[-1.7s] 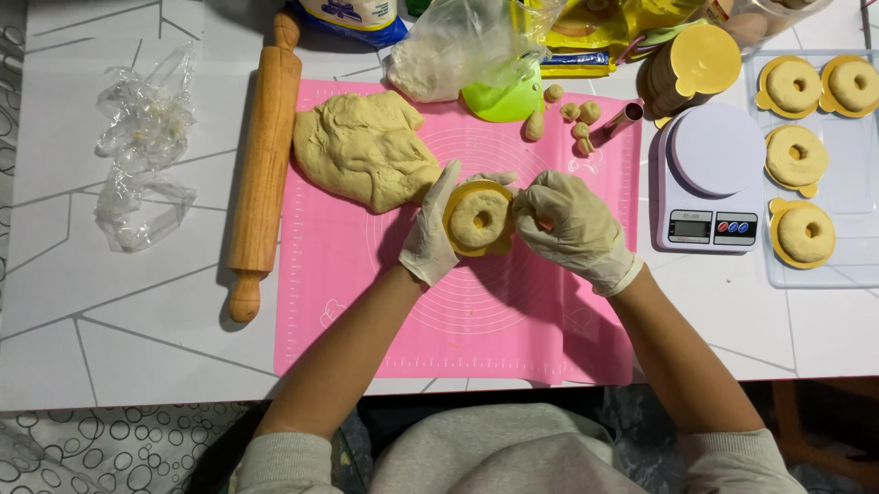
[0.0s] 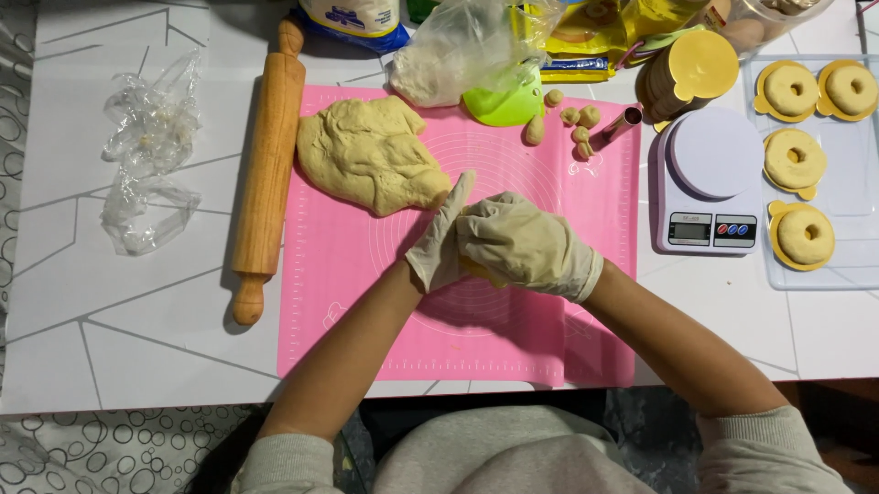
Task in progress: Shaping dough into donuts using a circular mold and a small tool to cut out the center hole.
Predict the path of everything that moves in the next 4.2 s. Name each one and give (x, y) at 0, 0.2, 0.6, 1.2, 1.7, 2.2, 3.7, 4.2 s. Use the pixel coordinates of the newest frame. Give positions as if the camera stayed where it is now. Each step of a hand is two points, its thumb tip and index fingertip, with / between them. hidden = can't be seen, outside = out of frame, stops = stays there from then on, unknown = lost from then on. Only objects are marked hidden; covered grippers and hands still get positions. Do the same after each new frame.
dough donut on yellow round base: (478, 247) (479, 217) (471, 207) (474, 206) (836, 97) (866, 152) (853, 147) (853, 147)
left hand: (464, 175)/(520, 201) (458, 172)/(511, 184) (421, 167)/(485, 157) (454, 198)/(467, 164) (479, 175)/(454, 214) (479, 181)/(450, 222) (491, 189)/(476, 220) (510, 199)/(507, 205)
right hand: (484, 220)/(487, 230) (500, 238)/(489, 238) (474, 256)/(458, 244) (505, 227)/(501, 232) (831, 151)/(840, 158) outside (863, 150)/(862, 150) (533, 205)/(541, 212)

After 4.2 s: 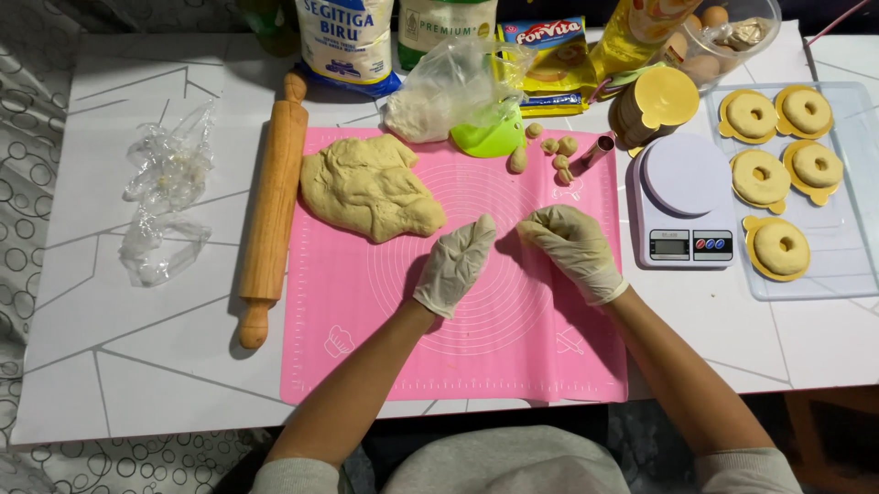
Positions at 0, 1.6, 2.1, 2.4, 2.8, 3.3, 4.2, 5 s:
green plastic dough scraper: (488, 133) (516, 199) (460, 188) (425, 178) (401, 207) (400, 225) (406, 230) (438, 190)
left hand: (499, 222)/(497, 228) (495, 205)/(496, 207) (396, 217)/(406, 181) (370, 205)/(378, 163) (370, 192)/(370, 156) (381, 185)/(359, 146) (363, 187)/(342, 144) (363, 185)/(343, 147)
right hand: (520, 227)/(528, 233) (550, 201)/(561, 181) (477, 202)/(469, 172) (446, 184)/(423, 178) (408, 186)/(398, 181) (411, 212)/(391, 210) (420, 211)/(400, 202) (422, 217)/(406, 209)

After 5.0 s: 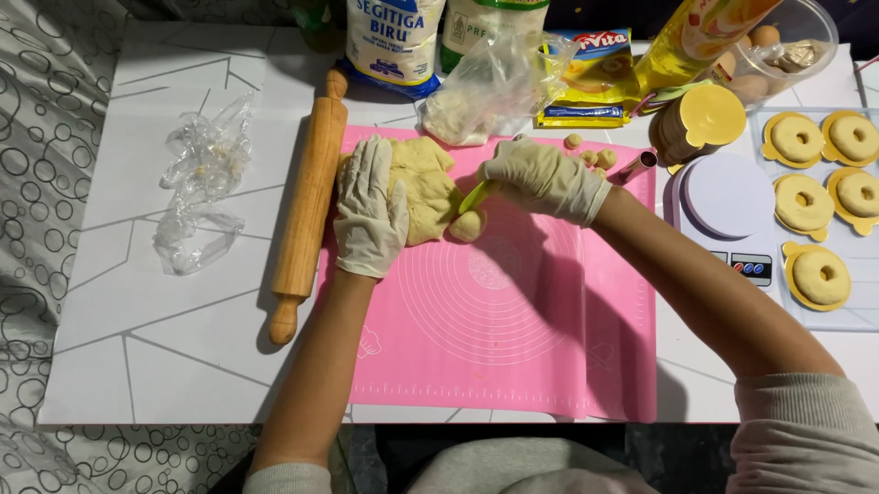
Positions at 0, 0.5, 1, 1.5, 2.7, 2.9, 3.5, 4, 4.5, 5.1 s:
green plastic dough scraper: (475, 196) (493, 163) (510, 167) stops
egg-sized dough portion: (467, 226) (466, 247) (466, 247) (533, 206) (507, 253) (484, 237) (489, 222) (500, 230) (495, 230) (524, 255)
left hand: (401, 187)/(385, 148) (398, 187)/(384, 147) (398, 185)/(383, 145) (396, 186)/(382, 146) (496, 227)/(525, 223) (480, 217)/(502, 209) (473, 218)/(492, 210) (486, 236)/(501, 237) (479, 236)/(496, 204) (519, 248)/(539, 230)
right hand: (457, 223)/(442, 214) (500, 165)/(487, 147) (476, 210)/(485, 182) (528, 223)/(528, 188) (534, 256)/(555, 207) (711, 251)/(716, 237) (740, 293)/(753, 250) (710, 269)/(734, 292) (651, 293)/(671, 305) (523, 275)/(517, 227)

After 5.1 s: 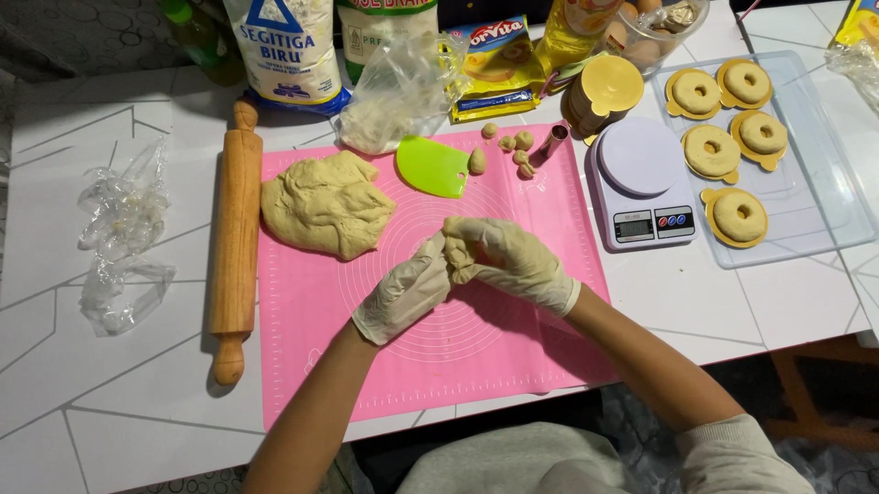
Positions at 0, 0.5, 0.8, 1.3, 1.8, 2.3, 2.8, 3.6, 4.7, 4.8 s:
green plastic dough scraper: (433, 166) (433, 166) (433, 166) (433, 166) (433, 166) (433, 166) (433, 166) (433, 166) (563, 212) (571, 213)
egg-sized dough portion: (457, 250) (586, 160) (643, 154) stops
left hand: (443, 244)/(462, 223) (423, 231)/(442, 244) (398, 224)/(416, 249) (378, 221)/(381, 260) (392, 225)/(383, 257) (394, 233)/(395, 253) (400, 240)/(407, 251) (436, 242)/(422, 230) (491, 209)/(477, 206) (509, 188)/(496, 178)
right hand: (459, 269)/(443, 224) (569, 174)/(571, 148) (628, 163)/(661, 133) (787, 162)/(781, 158) (773, 156)/(756, 171) (626, 168)/(625, 179) (524, 178)/(541, 173) (499, 196)/(497, 184) (588, 187)/(586, 198) (600, 193)/(595, 201)

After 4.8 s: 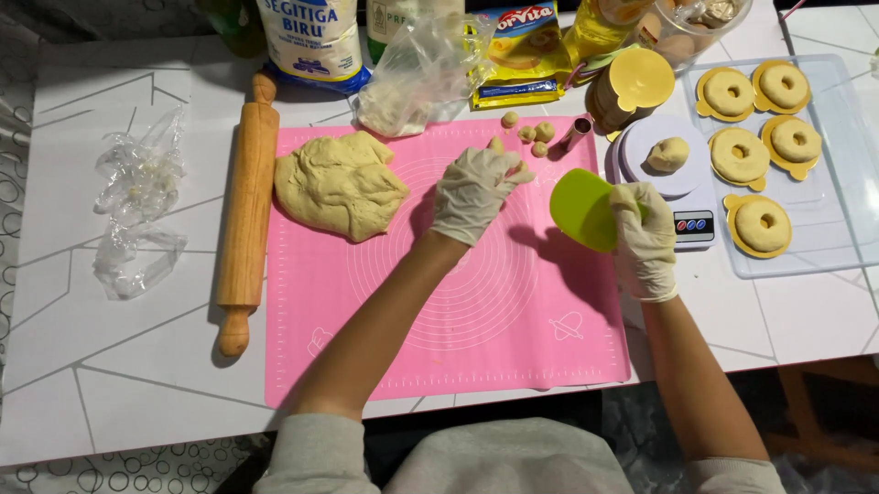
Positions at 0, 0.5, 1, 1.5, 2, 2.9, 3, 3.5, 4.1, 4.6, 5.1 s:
green plastic dough scraper: (588, 209) (630, 181) (606, 190) (562, 198) (480, 195) (523, 176) (517, 199) stops
small oval dough piece: (496, 147) (498, 145) (480, 179) (468, 213) (463, 217) (456, 212) (458, 213) (457, 218) (462, 218) (466, 222) (472, 225)
tiny dough bit: hidden hidden hidden hidden hidden (476, 179) (476, 179) (476, 173) (676, 154) hidden hidden
left hand: (525, 179)/(513, 169) (512, 154)/(494, 143) (496, 188)/(480, 175) (462, 213)/(451, 206) (468, 229)/(465, 205) (466, 217)/(457, 200) (465, 217)/(458, 202) (465, 218)/(460, 209) (455, 219)/(445, 232) (480, 220)/(474, 208) (486, 229)/(479, 218)
right hand: (619, 190)/(613, 199) (671, 187)/(663, 184) (645, 186)/(639, 185) (586, 203)/(583, 191) (496, 222)/(491, 169) (556, 171)/(547, 149) (547, 187)/(541, 172) (480, 180)/(486, 169) (700, 157)/(679, 144) (488, 232)/(488, 203) (482, 234)/(485, 197)

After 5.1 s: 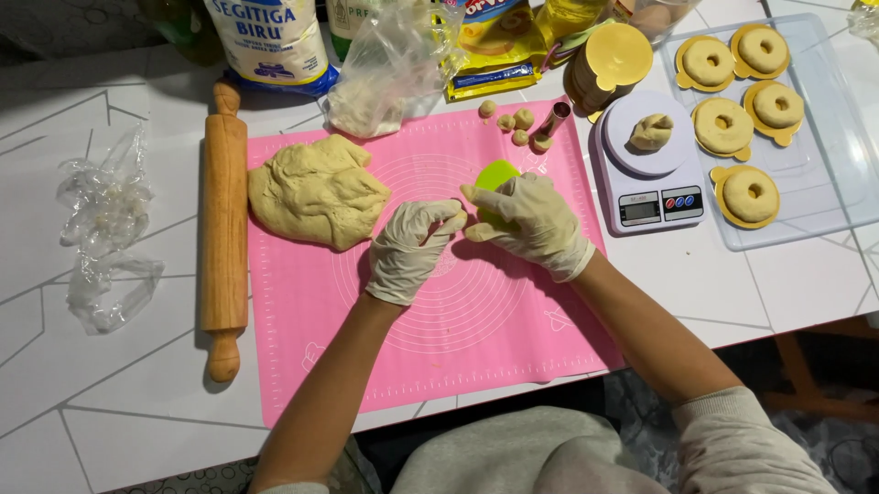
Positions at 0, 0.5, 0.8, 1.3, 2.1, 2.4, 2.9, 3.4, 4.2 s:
green plastic dough scraper: (497, 187) (497, 187) (497, 187) (497, 187) (479, 116) (518, 61) (467, 126) stops
small oval dough piece: (457, 220) (479, 201) (520, 134) (514, 149) stops
small metal tube cutter: (554, 121) (554, 121) (554, 121) (554, 121) (554, 121) (554, 121) (538, 98) (551, 87) (555, 115)
left hand: (472, 223)/(465, 211) (459, 220)/(452, 204) (448, 226)/(444, 221) (449, 221)/(427, 239) (436, 229)/(444, 222) (434, 226)/(444, 222) stops
right hand: (468, 228)/(468, 190) (482, 206)/(484, 189) (522, 144)/(522, 123) (655, 129)/(637, 130) (513, 85)/(520, 108) (567, 24)/(585, 31) (541, 64)/(543, 82) (558, 97)/(565, 85) (626, 111)/(641, 81)

